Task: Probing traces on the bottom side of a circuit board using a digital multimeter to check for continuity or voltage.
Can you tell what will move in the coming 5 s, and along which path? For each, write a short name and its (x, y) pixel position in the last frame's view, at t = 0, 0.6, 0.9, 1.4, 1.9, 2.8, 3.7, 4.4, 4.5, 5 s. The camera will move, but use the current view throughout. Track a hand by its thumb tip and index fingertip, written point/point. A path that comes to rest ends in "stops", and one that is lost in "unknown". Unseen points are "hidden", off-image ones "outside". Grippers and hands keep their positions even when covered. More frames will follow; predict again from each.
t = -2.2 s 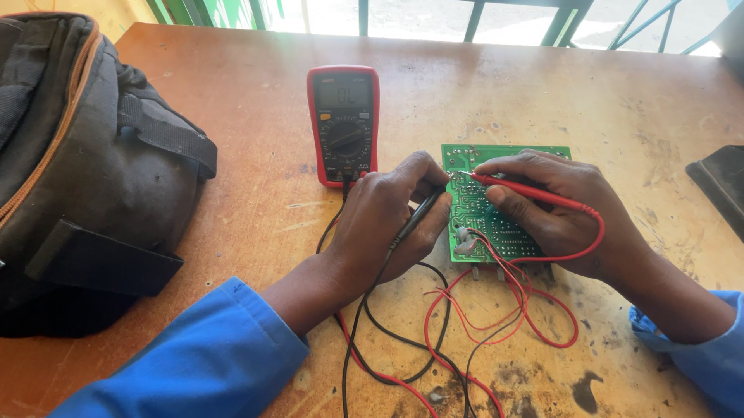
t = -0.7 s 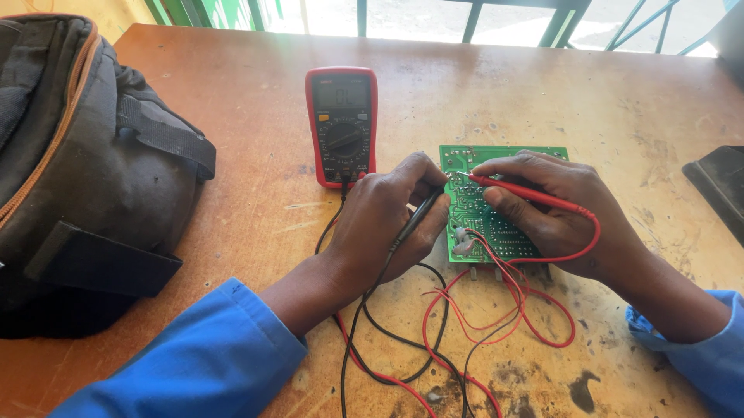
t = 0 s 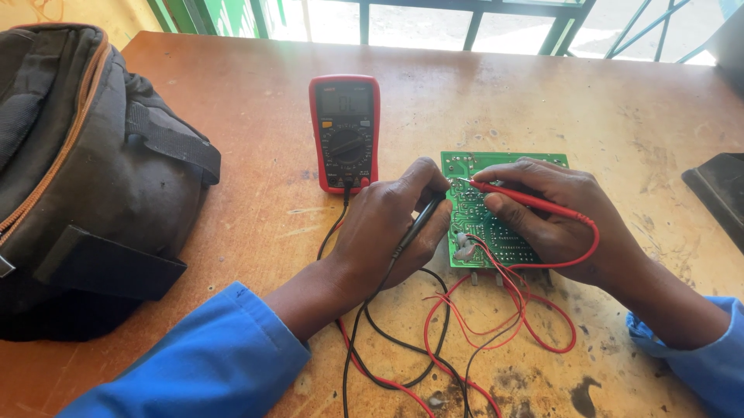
red multimeter probe: (528, 200) (519, 193) (498, 172) (478, 171) (478, 161) (483, 166) (489, 159) (480, 159) stops
black multimeter probe: (420, 222) (419, 214) (409, 207) (396, 192) (395, 183) (271, 133) (284, 143) (398, 182) (400, 179) (394, 183)
left hand: (448, 206)/(440, 193) (445, 198)/(438, 184) (433, 189)/(424, 179) (417, 172)/(407, 164) (423, 164)/(401, 155) (300, 110)/(271, 92) (288, 94)/(300, 86) (415, 167)/(414, 152) (416, 165)/(417, 151) (410, 163)/(412, 153)
right hand: (486, 201)/(476, 182) (483, 194)/(474, 174) (463, 174)/(456, 161) (443, 171)/(438, 155) (446, 161)/(439, 144) (446, 168)/(438, 142) (457, 160)/(455, 132) (453, 159)/(448, 138) (450, 159)/(446, 137) (445, 160)/(441, 142)

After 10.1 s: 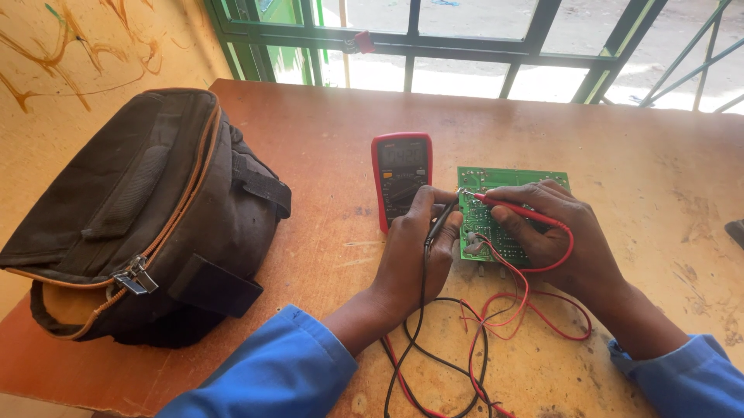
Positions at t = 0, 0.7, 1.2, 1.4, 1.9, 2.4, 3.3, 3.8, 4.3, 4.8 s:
red multimeter probe: (521, 210) (521, 210) (550, 197) (548, 198) (541, 202) (543, 201) (539, 200) (537, 200) (538, 201) (543, 199)
black multimeter probe: (441, 223) (440, 222) (445, 224) (452, 222) stops
left hand: (455, 217)/(457, 211) (455, 219)/(457, 210) (463, 214)/(474, 204) (469, 220)/(473, 198) (473, 221)/(478, 198) stops
right hand: (495, 212)/(485, 198) (494, 212)/(485, 198) (525, 189)/(514, 193) (522, 191)/(512, 196) stops

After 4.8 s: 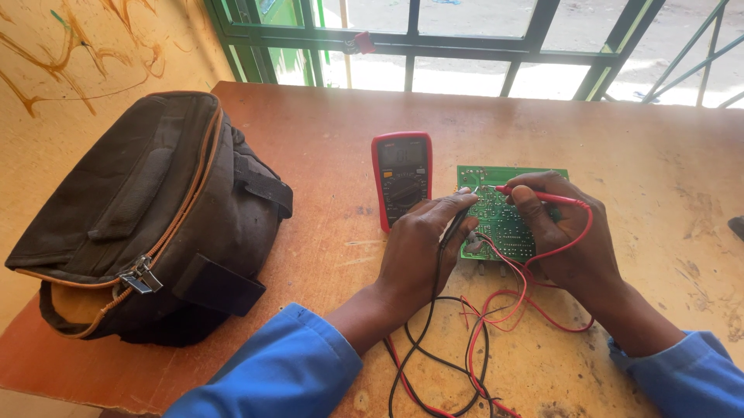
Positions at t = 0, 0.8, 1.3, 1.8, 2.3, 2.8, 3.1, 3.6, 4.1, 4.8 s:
red multimeter probe: (542, 196) (541, 198) (571, 184) (565, 198) (566, 198) (564, 200) (561, 202) (559, 202) stops
black multimeter probe: (453, 224) (463, 220) (461, 222) (482, 223) stops
left hand: (475, 219)/(477, 197) (478, 218)/(485, 195) (479, 218)/(485, 199) (498, 216)/(500, 198) stops
right hand: (516, 189)/(505, 195) (518, 190)/(507, 195) (552, 172)/(535, 179) (531, 194)/(532, 201) (533, 190)/(529, 190) (534, 191)/(529, 192) (532, 194)/(529, 193) (528, 191)/(526, 189) stops

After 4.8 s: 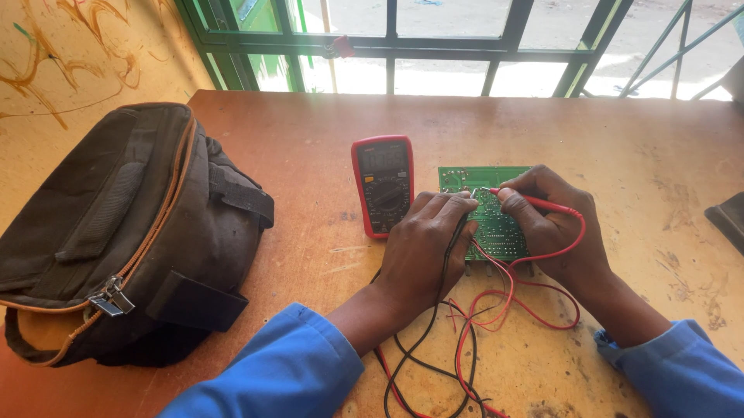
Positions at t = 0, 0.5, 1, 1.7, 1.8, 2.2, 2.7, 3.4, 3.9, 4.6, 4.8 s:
red multimeter probe: (534, 201) (534, 200) (567, 186) (562, 193) (562, 193) (561, 197) (560, 197) stops
black multimeter probe: (458, 229) (458, 229) (463, 229) (478, 225) stops
left hand: (474, 218)/(476, 201) (474, 220)/(477, 203) (479, 221)/(482, 202) (499, 219)/(496, 203) stops
right hand: (504, 191)/(502, 191) (503, 190)/(501, 190) (541, 178)/(524, 180) (534, 187)/(520, 187) (534, 187)/(521, 187) (535, 187)/(520, 187) (533, 188)/(518, 189) (529, 186)/(519, 188) stops

